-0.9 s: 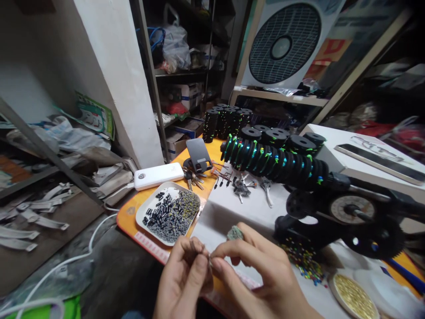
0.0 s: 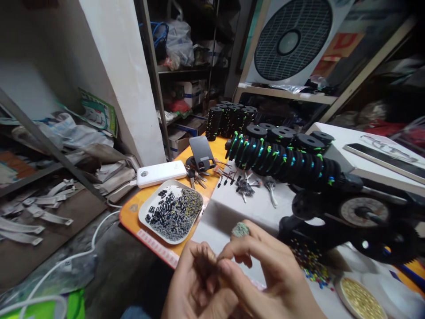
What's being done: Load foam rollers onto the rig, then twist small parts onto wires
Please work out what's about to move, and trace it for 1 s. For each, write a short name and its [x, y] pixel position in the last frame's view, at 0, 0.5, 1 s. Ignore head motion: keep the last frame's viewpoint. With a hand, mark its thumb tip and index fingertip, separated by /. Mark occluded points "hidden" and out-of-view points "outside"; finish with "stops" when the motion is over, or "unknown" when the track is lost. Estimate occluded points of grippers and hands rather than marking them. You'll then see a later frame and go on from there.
right hand: [227, 257]/[223, 270] [225, 258]/[215, 265] [225, 260]/[216, 265]

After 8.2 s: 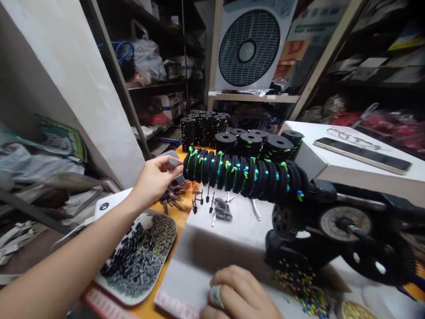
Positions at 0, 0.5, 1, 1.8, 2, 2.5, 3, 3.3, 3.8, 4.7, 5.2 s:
gray bead cluster on wire stem: hidden hidden [101, 199] [121, 208] [110, 205] [136, 183] [121, 180] [36, 217] [77, 237] [107, 232] [112, 248]
orange bead cluster on wire stem: hidden hidden [163, 193] [140, 198] [127, 195] [152, 172] [136, 165] [74, 189] [96, 218] [121, 215] [121, 228]
orange bead cluster on wire stem: hidden hidden hidden [152, 196] [156, 193] [162, 193] [160, 175] [126, 198] [112, 229] [156, 236] [142, 258]
left hand: [190, 170]/[186, 167] [184, 160]/[178, 160] [134, 187]/[132, 190] [144, 210]/[144, 203] [133, 199]/[139, 196] [152, 175]/[156, 172] [137, 169]/[144, 171] [68, 199]/[100, 201] [115, 224]/[121, 231] [142, 228]/[141, 230] [140, 238]/[141, 241]

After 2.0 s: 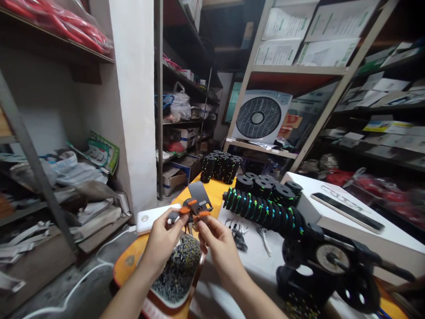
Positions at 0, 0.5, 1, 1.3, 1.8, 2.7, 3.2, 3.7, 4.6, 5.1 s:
gray bead cluster on wire stem: [173, 216] [186, 203] [178, 199] [163, 214] [170, 232] [182, 233] [185, 245] [186, 242] [176, 241] [178, 245]
orange bead cluster on wire stem: [185, 211] [198, 197] [189, 190] [181, 202] [180, 222] [190, 224] [190, 233] [192, 230] [184, 227] [186, 229]
orange bead cluster on wire stem: [204, 214] [203, 214] [204, 200] [200, 212] [199, 230] [214, 242] [207, 255] [220, 256] [221, 255] [228, 258]
left hand: [192, 215]/[189, 214] [199, 199]/[199, 198] [191, 194]/[192, 195] [187, 207]/[186, 211] [194, 228]/[193, 234] [207, 235]/[202, 237] [205, 241]/[202, 245] [209, 242]/[206, 242] [200, 228]/[197, 236] [199, 231]/[195, 244]
right hand: [196, 219]/[193, 223] [199, 213]/[193, 213] [204, 203]/[197, 203] [204, 217]/[196, 227] [200, 236]/[194, 229] [210, 246]/[207, 229] [211, 238]/[206, 231] [206, 246]/[206, 228] [211, 250]/[211, 235] [219, 250]/[216, 241]

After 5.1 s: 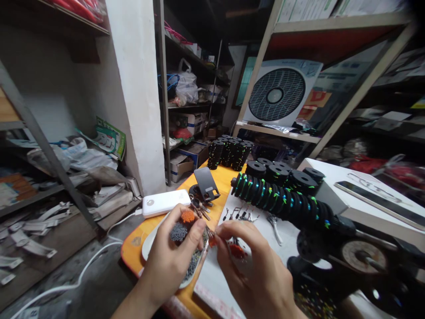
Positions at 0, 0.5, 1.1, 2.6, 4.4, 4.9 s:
gray bead cluster on wire stem: [179, 233] [183, 243] [180, 244] [155, 259] hidden outside
orange bead cluster on wire stem: [189, 216] [195, 225] [192, 225] [162, 241] hidden [154, 302]
orange bead cluster on wire stem: [236, 251] [239, 254] hidden [219, 255] [222, 291] hidden
left hand: [203, 219]/[199, 232] [215, 234]/[212, 242] [211, 234]/[208, 237] [187, 239]/[185, 235] unknown
right hand: [226, 240]/[222, 232] [225, 247]/[226, 233] [226, 246]/[235, 233] [213, 257]/[198, 244] [205, 270]/[197, 286] [207, 276]/[198, 288]

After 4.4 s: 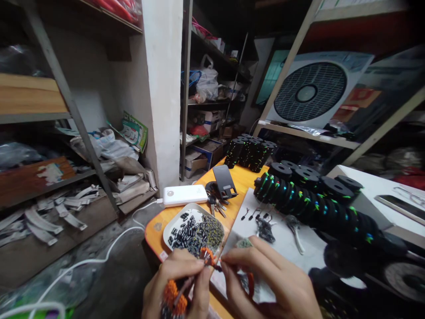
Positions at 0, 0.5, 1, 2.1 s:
gray bead cluster on wire stem: hidden [179, 304] [179, 308] [183, 222]
orange bead cluster on wire stem: hidden [183, 280] [184, 285] [189, 209]
orange bead cluster on wire stem: [250, 284] hidden hidden [254, 224]
right hand: [232, 262]/[225, 274] [232, 267]/[225, 276] [232, 268]/[226, 277] [241, 222]/[236, 214]

